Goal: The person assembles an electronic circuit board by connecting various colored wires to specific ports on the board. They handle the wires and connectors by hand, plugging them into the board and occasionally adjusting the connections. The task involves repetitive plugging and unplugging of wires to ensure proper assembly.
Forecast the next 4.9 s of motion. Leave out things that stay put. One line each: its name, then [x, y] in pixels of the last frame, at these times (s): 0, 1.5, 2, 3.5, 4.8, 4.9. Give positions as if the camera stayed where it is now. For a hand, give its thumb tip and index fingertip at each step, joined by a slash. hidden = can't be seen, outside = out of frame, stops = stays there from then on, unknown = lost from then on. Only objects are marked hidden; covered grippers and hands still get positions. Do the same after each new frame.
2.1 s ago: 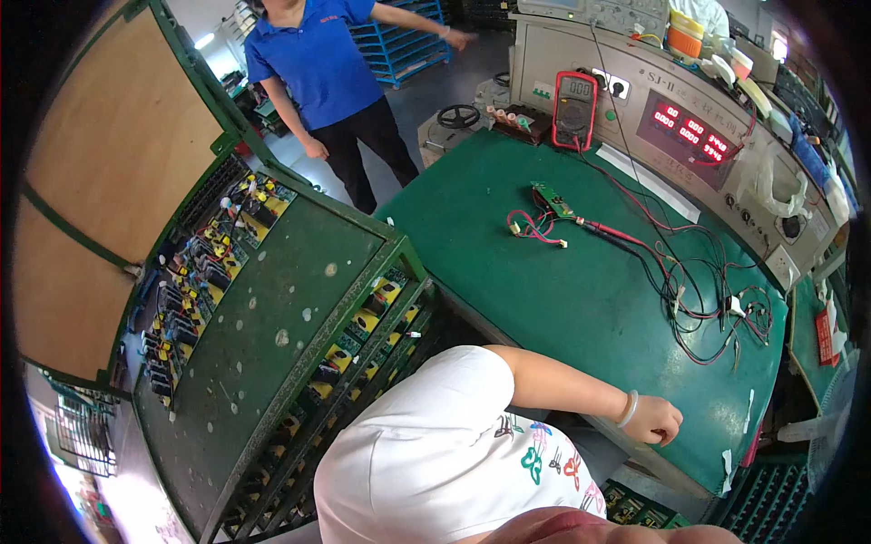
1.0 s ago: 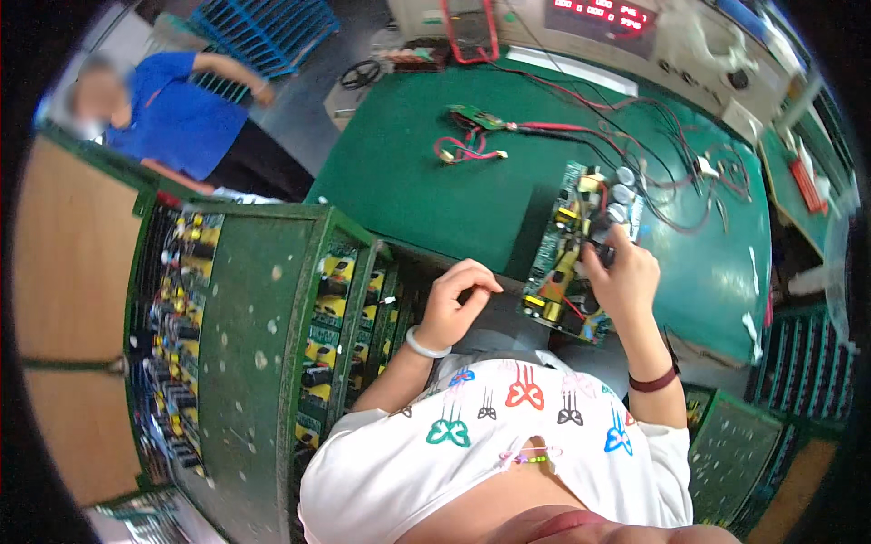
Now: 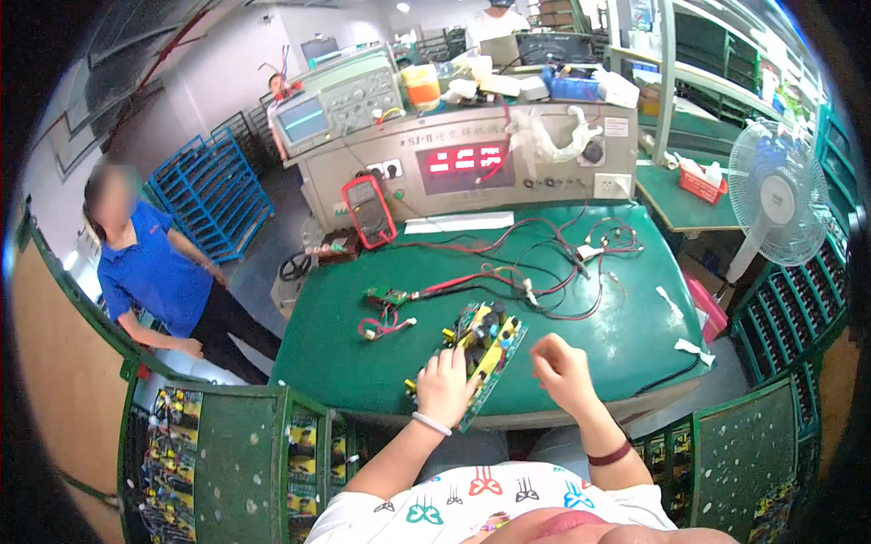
green and yellow circuit board with capacitors: [470, 356] [418, 360] [419, 360] [432, 373] [430, 367] [427, 368]
green and yellow circuit board with capacitors: hidden hidden hidden [580, 363] [543, 360] [543, 360]
left hand: [474, 380]/[459, 350] [410, 362]/[405, 349] [412, 360]/[406, 349] [427, 375]/[422, 361] [432, 363]/[433, 350] [462, 362]/[465, 348]
right hand: [537, 357]/[538, 353] [776, 466]/[781, 470] [771, 487]/[786, 484] [551, 376]/[581, 346] [613, 349]/[618, 323] [620, 359]/[617, 332]

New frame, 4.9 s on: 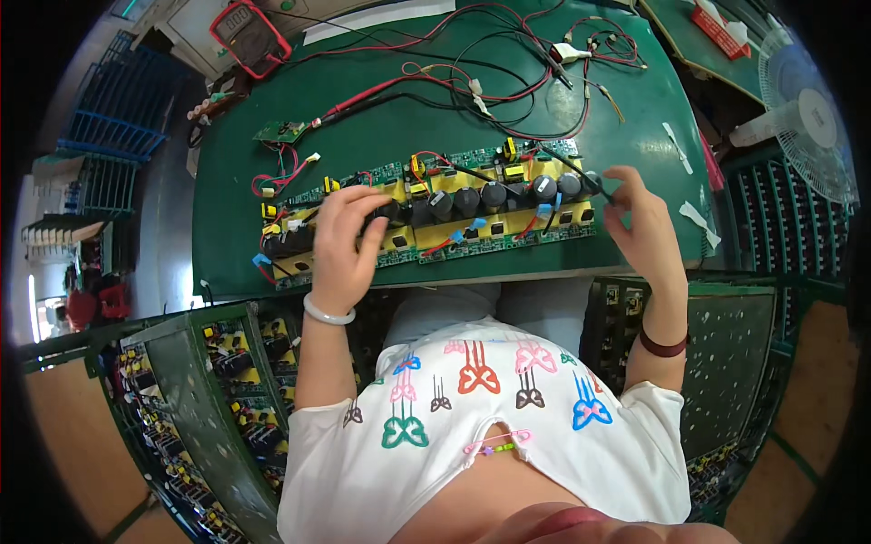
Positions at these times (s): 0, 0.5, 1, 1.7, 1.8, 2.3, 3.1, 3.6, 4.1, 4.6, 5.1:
red and black lead with white connector: [478, 95] [478, 95] [478, 95] [474, 93] [477, 94] [560, 63] [556, 61] [548, 64] [543, 67] [538, 69] [533, 74]
left hand: [379, 219]/[380, 198] [468, 179]/[476, 162] [391, 128]/[360, 97] [475, 73]/[482, 82] [474, 73]/[486, 83] [542, 76]/[550, 79] [545, 84]/[540, 70] [534, 85]/[531, 73] [530, 84]/[531, 70] [524, 87]/[523, 73] [518, 90]/[520, 75]
right hand: [610, 212]/[610, 176] [510, 79]/[505, 70] [517, 71]/[507, 60] [482, 111]/[462, 90] [488, 104]/[471, 90] [576, 57]/[562, 45] [572, 56]/[555, 44] [559, 60]/[550, 49] [555, 60]/[546, 51] [550, 61]/[539, 54] [539, 71]/[535, 62]

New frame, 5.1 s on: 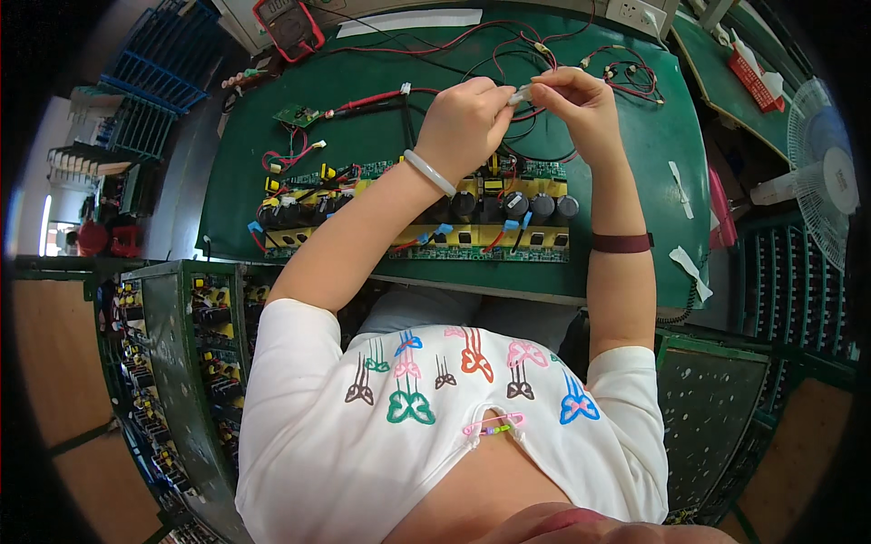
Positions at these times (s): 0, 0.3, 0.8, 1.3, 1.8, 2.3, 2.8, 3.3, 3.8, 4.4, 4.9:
small green test board with pink wires: [295, 133] [295, 133] [295, 133] [297, 127] [299, 112] [327, 128] [348, 141] stops
red and black lead with white connector: [528, 92] [524, 94] [540, 81] [548, 77] [550, 77] [550, 77] [548, 77] [547, 77] [548, 73] [441, 106] [441, 106]
gray test probe with yellow clip wire: hidden hidden hidden hidden hidden hidden hidden hidden hidden [622, 88] [601, 99]
left hand: [510, 106]/[515, 92] [515, 108]/[518, 97] [464, 97]/[458, 72] [315, 150]/[312, 147] [294, 86]/[297, 81] [435, 152]/[446, 142] [474, 177]/[468, 171] [477, 175]/[469, 171] [473, 171]/[471, 169] [472, 171]/[476, 166] [479, 175]/[478, 167]
right hand: [535, 90]/[533, 81] [537, 91]/[531, 82] [559, 80]/[555, 73] [569, 76]/[564, 72] [571, 76]/[566, 71] [571, 79]/[565, 72] [571, 78]/[565, 72] [572, 78]/[566, 71] [572, 74]/[564, 66] [575, 67]/[572, 52] [576, 74]/[581, 61]

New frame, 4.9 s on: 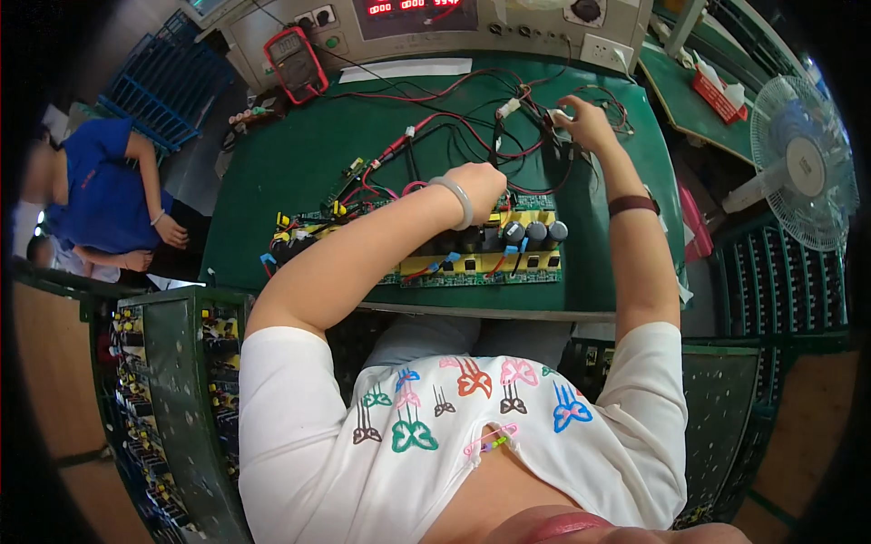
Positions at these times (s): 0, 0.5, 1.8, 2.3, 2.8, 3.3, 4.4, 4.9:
gray test probe with yellow clip wire: [578, 136] [591, 136] [627, 235] [584, 284] [579, 285] [577, 287] [601, 289] [593, 290]
left hand: [476, 211]/[475, 204] [424, 253]/[435, 235] [473, 369]/[478, 367] [499, 301]/[504, 297] [501, 291]/[499, 276] [506, 288]/[513, 268] [521, 294]/[523, 286] [508, 298]/[523, 277]
right hand: [555, 116]/[559, 103] [579, 125]/[582, 110] [621, 239]/[614, 233] [552, 275]/[560, 276] [545, 277]/[557, 278] [545, 276]/[557, 278] [573, 275]/[578, 279] [567, 275]/[575, 281]

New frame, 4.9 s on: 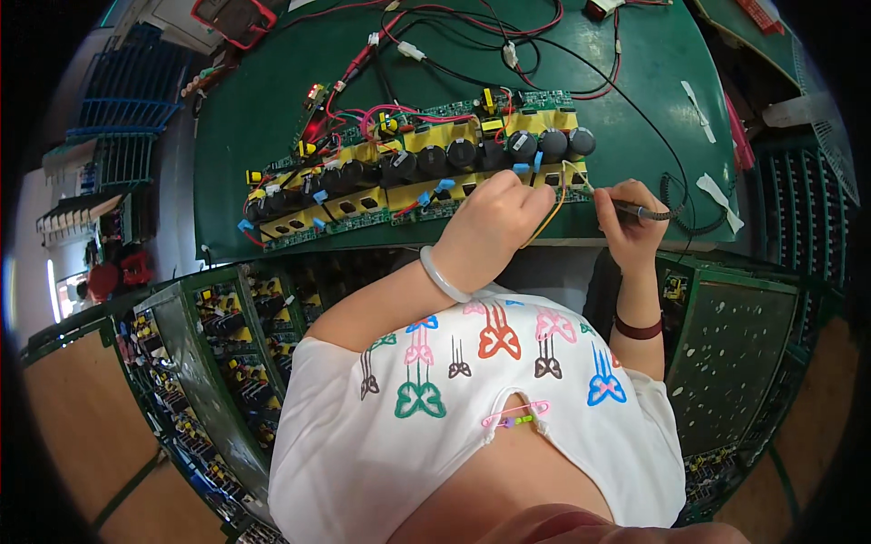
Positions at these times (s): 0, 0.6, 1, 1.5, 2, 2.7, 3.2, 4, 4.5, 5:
gray test probe with yellow clip wire: [630, 209] [625, 209] [616, 45] [601, 37] [595, 45] [556, 39] [567, 50] [547, 57] [634, 21] [596, 38]
left hand: [524, 222]/[541, 197] [549, 215]/[546, 208] [534, 225]/[537, 217] [520, 234]/[534, 214] [533, 231]/[531, 223] [535, 226]/[538, 214] [533, 219]/[522, 221] [536, 219]/[538, 206] [631, 243]/[648, 211] [639, 218]/[642, 171]
right hand: [597, 191]/[607, 199] [605, 189]/[612, 199] [621, 81]/[630, 95] [584, 71]/[596, 85] [590, 81]/[601, 92] [566, 72]/[574, 82] [544, 81]/[559, 89] [552, 82]/[572, 92] [630, 35]/[636, 31] [592, 14]/[610, 1]

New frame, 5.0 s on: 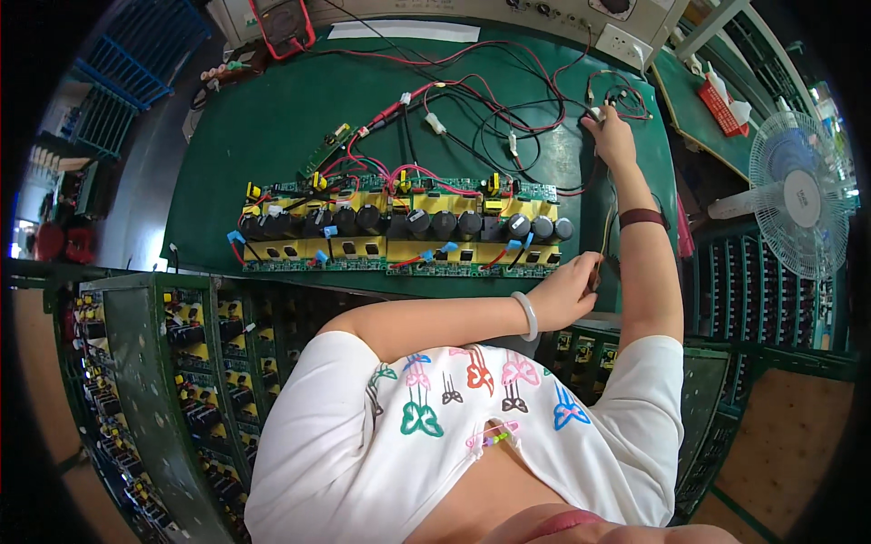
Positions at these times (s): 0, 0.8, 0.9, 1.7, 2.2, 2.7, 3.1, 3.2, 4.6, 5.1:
red and black lead with white connector: [433, 121] [439, 105] [451, 113] [507, 52] [468, 144] [470, 153] [474, 157] [474, 156] [482, 154] [478, 128]
left hand: [593, 294]/[600, 255] [459, 191]/[463, 175] [470, 195]/[471, 185] [407, 149]/[413, 151] [386, 190]/[386, 184] [389, 191]/[386, 187] [391, 188]/[389, 186] [390, 188]/[392, 184] [387, 190]/[393, 184] [400, 169]/[397, 146]
right hand: [582, 118]/[599, 108] [429, 118]/[442, 105] [431, 105]/[441, 109] [498, 44]/[489, 45] [493, 131]/[473, 122] [493, 139]/[476, 131] [497, 143]/[481, 134] [498, 143]/[481, 134] [503, 144]/[485, 131] [503, 126]/[493, 113]

